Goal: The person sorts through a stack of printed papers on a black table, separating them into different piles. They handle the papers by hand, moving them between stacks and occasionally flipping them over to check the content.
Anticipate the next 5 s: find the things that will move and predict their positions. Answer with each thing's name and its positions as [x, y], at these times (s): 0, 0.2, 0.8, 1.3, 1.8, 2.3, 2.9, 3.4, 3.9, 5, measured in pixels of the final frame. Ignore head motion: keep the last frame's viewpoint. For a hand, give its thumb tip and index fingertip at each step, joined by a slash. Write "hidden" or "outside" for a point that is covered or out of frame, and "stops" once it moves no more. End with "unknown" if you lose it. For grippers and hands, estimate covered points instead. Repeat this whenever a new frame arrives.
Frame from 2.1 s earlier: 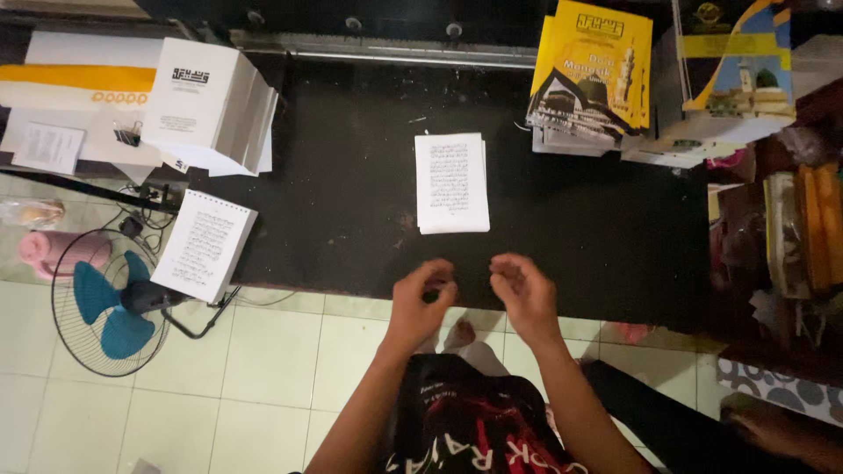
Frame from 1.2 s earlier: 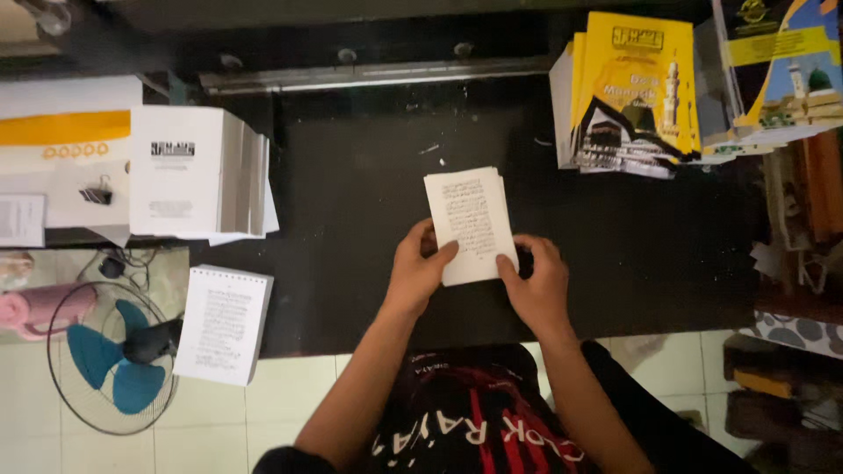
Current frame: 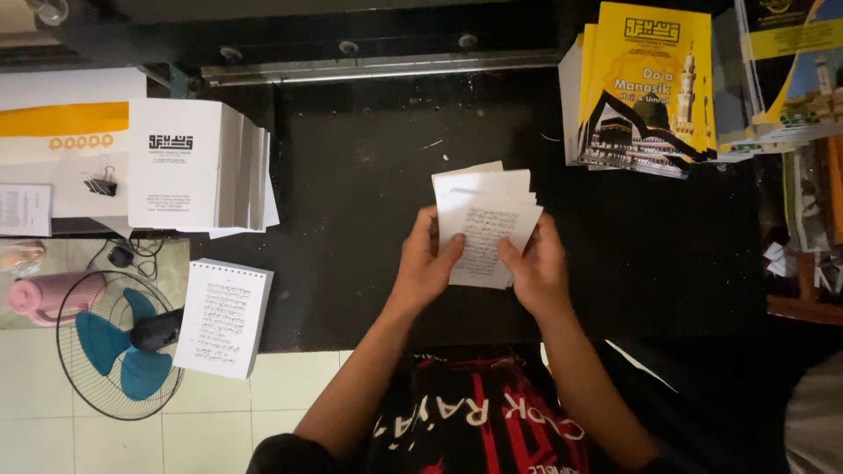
bundle of Arabic-text pages: [490, 240] [485, 233] [488, 228] [484, 225] [488, 236] [489, 242] [487, 251] [489, 250] [447, 225] [403, 203]
left hand: [460, 245]/[456, 221] [463, 244]/[449, 213] [463, 241]/[458, 211] [466, 243]/[454, 204] [470, 245]/[453, 220] [475, 250]/[473, 240] [473, 257]/[466, 246] [471, 258]/[467, 245] [445, 267]/[447, 250] [406, 243]/[402, 228]
right hand: [504, 250]/[518, 218] [502, 252]/[514, 218] [508, 249]/[534, 201] [504, 249]/[529, 206] [511, 251]/[534, 215] [497, 251]/[502, 253] [499, 257]/[499, 247] [499, 256]/[501, 248] [475, 271]/[504, 227] [429, 250]/[456, 202]

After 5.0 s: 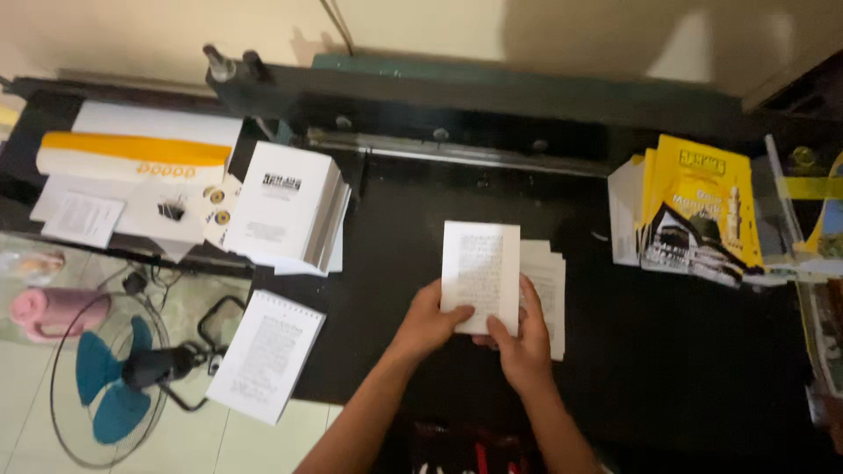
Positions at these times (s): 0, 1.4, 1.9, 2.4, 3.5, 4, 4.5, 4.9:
bundle of Arabic-text pages: [479, 276] [504, 298] [420, 228] [395, 182] stops
left hand: [473, 315]/[468, 300] [479, 316]/[476, 290] [410, 349]/[390, 314] [430, 357]/[414, 314] [437, 340]/[424, 311] [438, 345]/[424, 316] stops
right hand: [495, 325]/[523, 285] [517, 345]/[545, 304] [431, 266]/[454, 234] [404, 213]/[426, 185] [400, 208]/[426, 181] [403, 213]/[428, 185] stops

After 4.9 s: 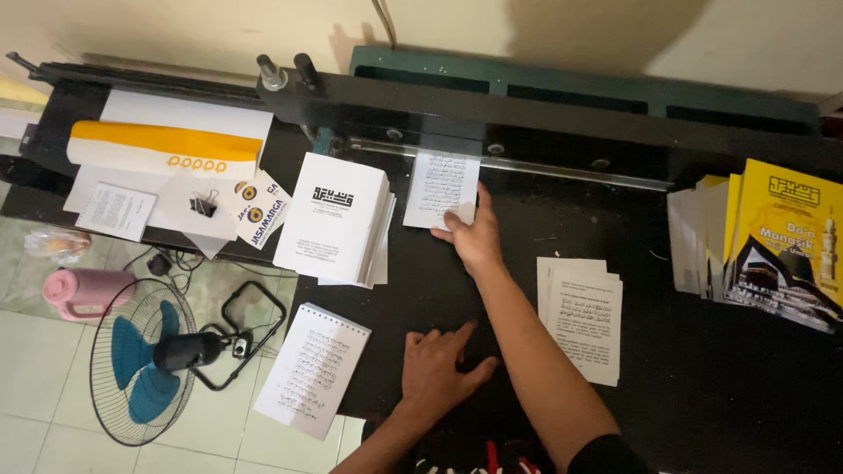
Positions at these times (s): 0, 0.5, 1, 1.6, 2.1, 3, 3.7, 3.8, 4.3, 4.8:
bundle of Arabic-text pages: [443, 188] [443, 190] [472, 250] [459, 370] [319, 356] [314, 367] stops
stack of yellow booklet covers: [788, 242] [788, 242] [788, 242] [788, 242] [788, 242] [788, 242] [788, 242] [788, 242] [780, 240] [791, 275]
left hand: [494, 370]/[476, 337] [495, 371]/[476, 336] [430, 348]/[433, 340] [465, 406]/[516, 330] [367, 376]/[310, 357] outside/[795, 310] outside outside [726, 331]/[718, 279] [724, 350]/[735, 300]
right hand: [448, 222]/[477, 191] [449, 223]/[473, 191] [488, 295]/[511, 247] [505, 420]/[508, 340] [562, 402]/[556, 380] outside outside outside [735, 337]/[787, 300] [759, 344]/[770, 312]

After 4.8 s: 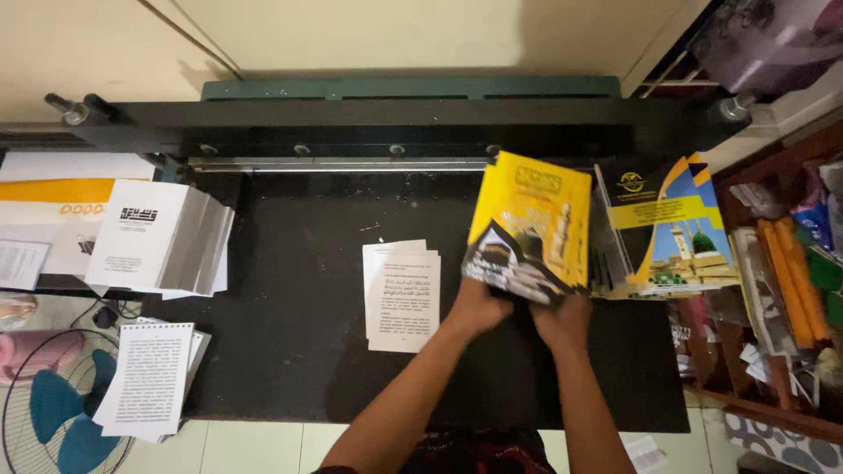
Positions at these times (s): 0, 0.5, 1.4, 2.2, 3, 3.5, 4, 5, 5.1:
bundle of mixed-text printed pages: [402, 298] [401, 299] [371, 293] [366, 318] [288, 255] [272, 210] [270, 191] [262, 229] [249, 257]
stack of yellow booklet covers: [531, 226] [540, 247] stops
left hand: [513, 306]/[518, 258] [379, 343]/[361, 303] [327, 319]/[325, 300] [326, 322]/[317, 318] [252, 282]/[256, 275] [261, 324]/[247, 303] [274, 323]/[262, 304] [225, 314]/[222, 305] [201, 314]/[218, 299]
right hand: [539, 295]/[546, 264] [463, 373]/[479, 344] [350, 331]/[388, 282] [358, 327]/[360, 317] [293, 298]/[326, 258] [273, 246]/[294, 217] [270, 221]/[291, 194] [268, 265]/[295, 226] [264, 296]/[294, 251]

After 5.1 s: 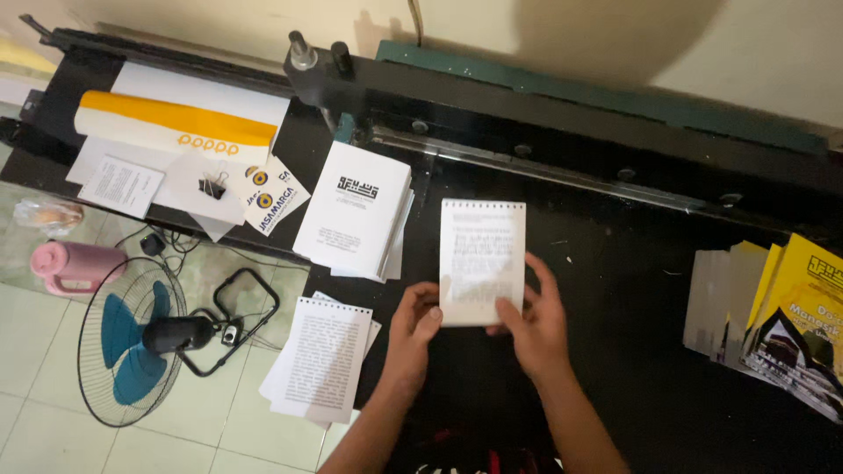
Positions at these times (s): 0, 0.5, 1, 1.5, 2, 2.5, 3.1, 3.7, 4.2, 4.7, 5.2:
bundle of mixed-text printed pages: [482, 262] [329, 343] [335, 355] stops
bundle of pages with black logo on top: [352, 208] [352, 208] [352, 208] [352, 208] [357, 206] [356, 210] [513, 315] [490, 288] [480, 278] [480, 233] [463, 190]
left hand: [442, 318]/[441, 300] [318, 388]/[321, 366] [332, 370]/[299, 346] [322, 217]/[318, 204] [318, 220]/[310, 205] [318, 257]/[311, 241] [506, 325]/[498, 321] [493, 325]/[488, 314] [488, 318]/[485, 300] [470, 344]/[450, 316] [484, 365]/[465, 325]
right hand: [499, 309]/[528, 265] [508, 357]/[512, 313] [473, 348]/[468, 330] [376, 304]/[395, 244] [369, 311]/[386, 246] [430, 283]/[469, 220] [516, 337]/[519, 328] [517, 336]/[544, 303] [504, 331]/[529, 289] [492, 276]/[514, 249] [470, 226]/[492, 200]

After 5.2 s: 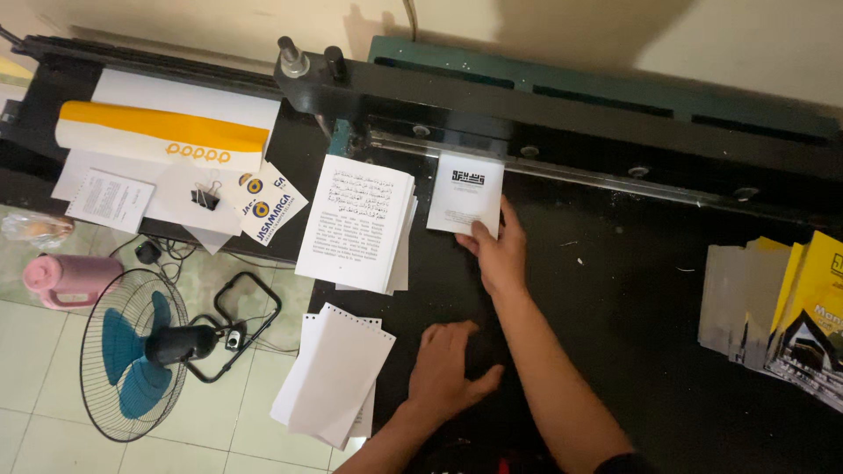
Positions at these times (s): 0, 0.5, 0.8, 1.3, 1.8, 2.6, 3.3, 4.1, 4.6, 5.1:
bundle of pages with black logo on top: [466, 194] [466, 192] [465, 194] [486, 226] [449, 370] [337, 387] stops
bundle of prayer-text pages: [354, 224] [354, 224] [354, 224] [354, 224] [354, 224] [354, 224] [379, 240] [515, 297] [490, 245] [468, 193]
left hand: [499, 377]/[476, 335] [503, 374]/[478, 333] [503, 373]/[480, 336] [477, 359]/[465, 335] [421, 473]/[504, 344] [314, 258]/[289, 241] [356, 299]/[348, 280] [512, 330]/[502, 320] [478, 318]/[460, 303] [505, 368]/[484, 338]
right hand: [476, 232]/[498, 203] [475, 227]/[499, 197] [475, 228]/[501, 199] [500, 275]/[526, 238] [490, 417]/[498, 344] [403, 340]/[414, 270] [452, 319]/[482, 245] [529, 339]/[547, 313] [513, 288]/[534, 254] [482, 220]/[501, 197]

